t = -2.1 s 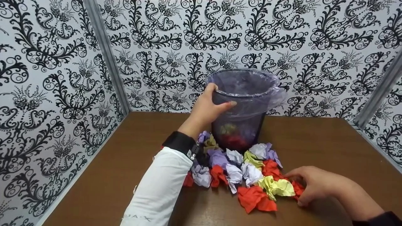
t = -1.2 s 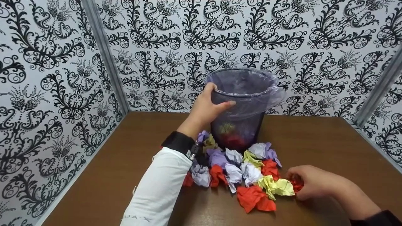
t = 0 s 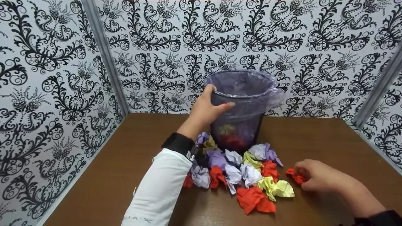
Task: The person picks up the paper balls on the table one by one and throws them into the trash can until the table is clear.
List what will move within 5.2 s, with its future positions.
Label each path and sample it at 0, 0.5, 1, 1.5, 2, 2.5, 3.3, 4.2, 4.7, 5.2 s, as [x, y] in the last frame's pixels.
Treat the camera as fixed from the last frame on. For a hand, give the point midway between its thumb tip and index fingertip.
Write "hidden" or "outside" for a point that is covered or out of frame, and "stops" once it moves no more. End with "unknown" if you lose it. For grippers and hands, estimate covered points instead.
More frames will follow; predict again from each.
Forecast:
red crumpled paper ball: [297, 176] [305, 171] [312, 161] [319, 152] [322, 145] [322, 139] [300, 79] [255, 54] [247, 73] hidden
right hand: [301, 182] [311, 177] [315, 168] [321, 158] [322, 152] [323, 146] [302, 88] [256, 61] [248, 80] [247, 80]

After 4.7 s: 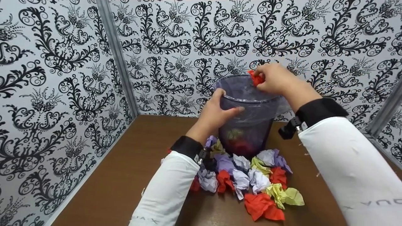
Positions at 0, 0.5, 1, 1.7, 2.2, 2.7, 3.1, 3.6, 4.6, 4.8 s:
purple crumpled paper ball: [281, 161] [281, 161] [281, 161] [281, 161] [280, 160] [278, 159] [279, 162] [287, 161] [312, 123] [308, 117]
right hand: [258, 85] [257, 85] [272, 98] [281, 149] [277, 156] [277, 160] [280, 164] [287, 163] [313, 127] [309, 120]

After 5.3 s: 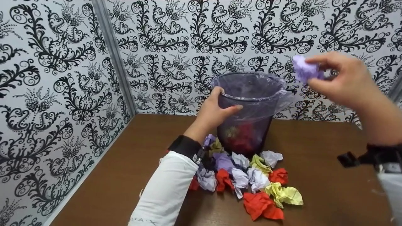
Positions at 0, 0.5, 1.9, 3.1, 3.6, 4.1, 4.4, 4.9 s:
purple crumpled paper ball: [307, 70] [292, 40] [244, 82] hidden hidden hidden hidden hidden
right hand: [309, 76] [293, 42] [248, 84] [272, 140] [270, 153] [270, 159] [273, 162] [280, 163]

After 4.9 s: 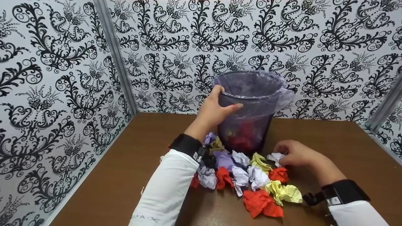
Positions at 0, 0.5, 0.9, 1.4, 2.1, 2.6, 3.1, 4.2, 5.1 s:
white crumpled paper ball: [276, 159] [289, 144] [305, 126] [309, 107] [289, 53] [266, 46] [252, 65] hidden hidden
right hand: [280, 161] [291, 146] [306, 129] [312, 109] [290, 56] [267, 49] [254, 67] [249, 85] [274, 183]

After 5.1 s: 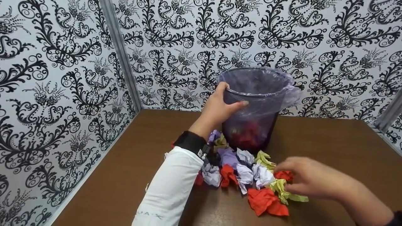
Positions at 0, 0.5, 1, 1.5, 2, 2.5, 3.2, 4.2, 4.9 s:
yellow crumpled paper ball: [286, 191] [284, 190] [282, 190] [282, 191] [287, 192] [304, 179] [331, 143] [299, 32] [259, 47]
right hand: [279, 182] [285, 195] [283, 197] [283, 194] [293, 195] [308, 185] [331, 148] [300, 38] [262, 52]

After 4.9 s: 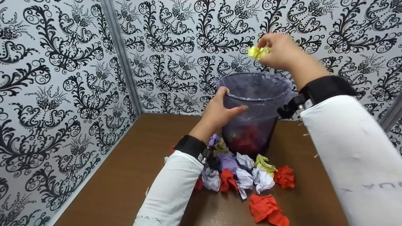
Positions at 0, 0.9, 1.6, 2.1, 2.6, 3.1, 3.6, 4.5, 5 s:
red crumpled paper ball: [285, 177] [285, 177] [285, 177] [285, 177] [284, 176] [286, 178] [295, 172] [316, 151] [320, 107]
right hand: [261, 58] [251, 77] [283, 108] [288, 157] [282, 175] [290, 182] [301, 177] [318, 154] [324, 115]

